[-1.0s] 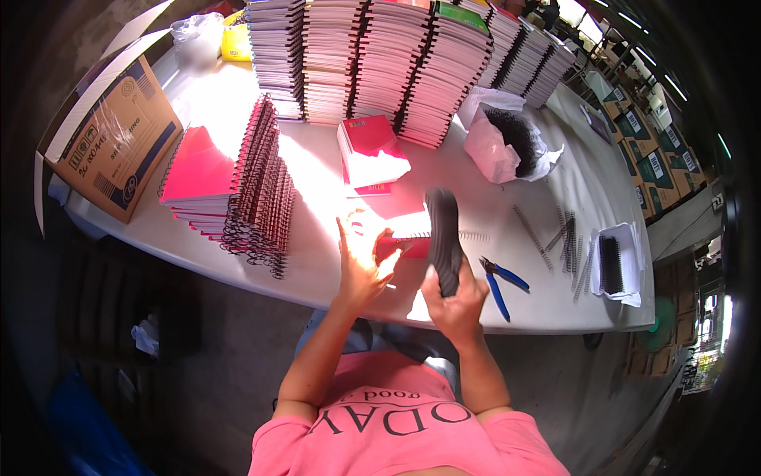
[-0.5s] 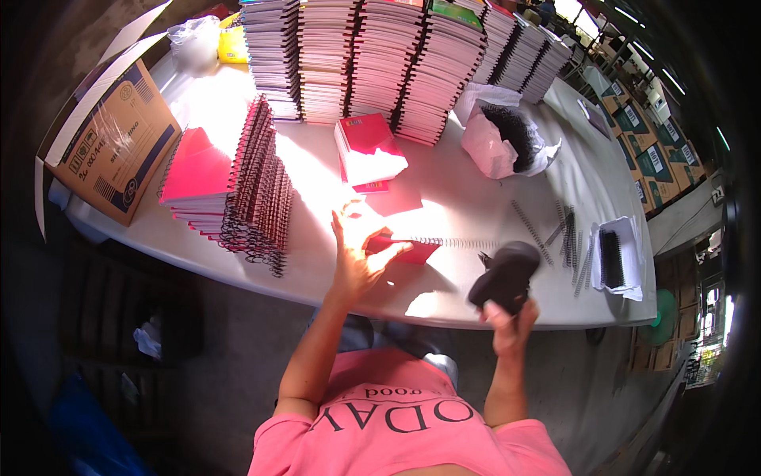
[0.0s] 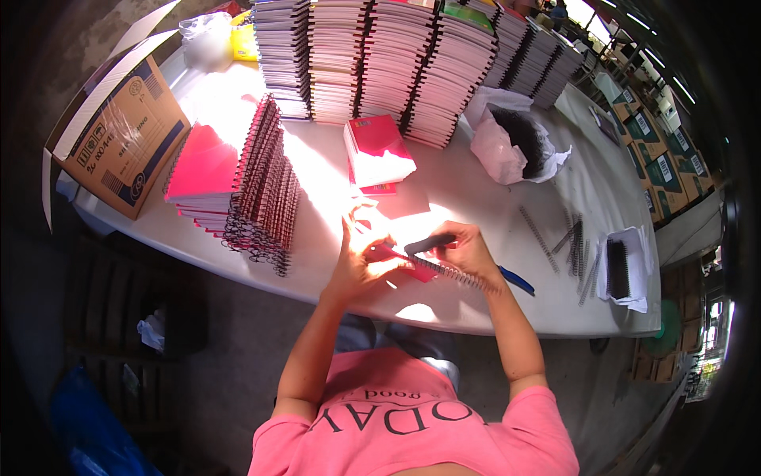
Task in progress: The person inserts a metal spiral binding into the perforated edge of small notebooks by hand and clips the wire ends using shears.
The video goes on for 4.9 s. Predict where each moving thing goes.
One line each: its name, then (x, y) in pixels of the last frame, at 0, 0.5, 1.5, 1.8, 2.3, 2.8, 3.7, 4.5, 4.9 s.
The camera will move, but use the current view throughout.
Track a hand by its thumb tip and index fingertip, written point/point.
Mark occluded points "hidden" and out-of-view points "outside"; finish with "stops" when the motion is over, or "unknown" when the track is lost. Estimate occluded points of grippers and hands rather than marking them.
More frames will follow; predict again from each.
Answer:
black rubber sole-shaped tool: (430, 243) (440, 254) (442, 228) (442, 228) (434, 233) (457, 263) (434, 239) (406, 228) (414, 215)
black spiral binding coil: (449, 271) (453, 278) (470, 249) (438, 256) (447, 274) (461, 288) (447, 274) (437, 265) (430, 261)
left hand: (408, 268)/(393, 242) (402, 261)/(388, 242) (403, 259)/(394, 235) (406, 268)/(392, 239) (404, 268)/(381, 229) (403, 267)/(381, 234) (399, 260)/(385, 224) (397, 261)/(399, 259) (397, 262)/(395, 245)
right hand: (429, 253)/(426, 247) (427, 249)/(425, 241) (404, 257)/(417, 252) (419, 259)/(422, 245) (457, 234)/(450, 225) (432, 256)/(432, 249) (425, 242)/(423, 235) (407, 232)/(402, 223) (426, 214)/(421, 201)

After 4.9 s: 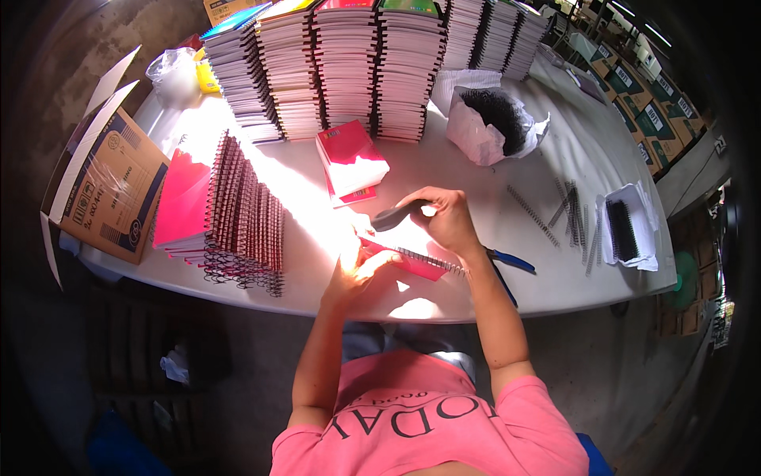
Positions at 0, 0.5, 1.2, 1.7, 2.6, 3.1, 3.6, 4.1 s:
small red notebook: (407, 261) (410, 245) (423, 237) (409, 224) (386, 202) (178, 170) (182, 189) (182, 189)
black rubber sole-shaped tool: (398, 215) (436, 225) stops
blue-handled wire cutters: (503, 264) (492, 279) (437, 285) (419, 303) (499, 279) stops
black spiral binding coil: (422, 258) (410, 229) (423, 236) (414, 224) (376, 188) (133, 160) (156, 197) (156, 197)
left hand: (391, 265)/(385, 248) (389, 243)/(379, 225) (398, 253)/(387, 241) (391, 254)/(384, 251) (334, 236)/(329, 229) (155, 234)/(99, 234) (150, 247)/(151, 218) (151, 247)/(138, 234)
right hand: (411, 212)/(403, 200) (489, 286)/(502, 263) (428, 288)/(430, 257) (437, 280)/(409, 282) (429, 187)/(441, 158) (245, 79)/(245, 58) (249, 121)/(245, 102) (370, 158)/(384, 152)

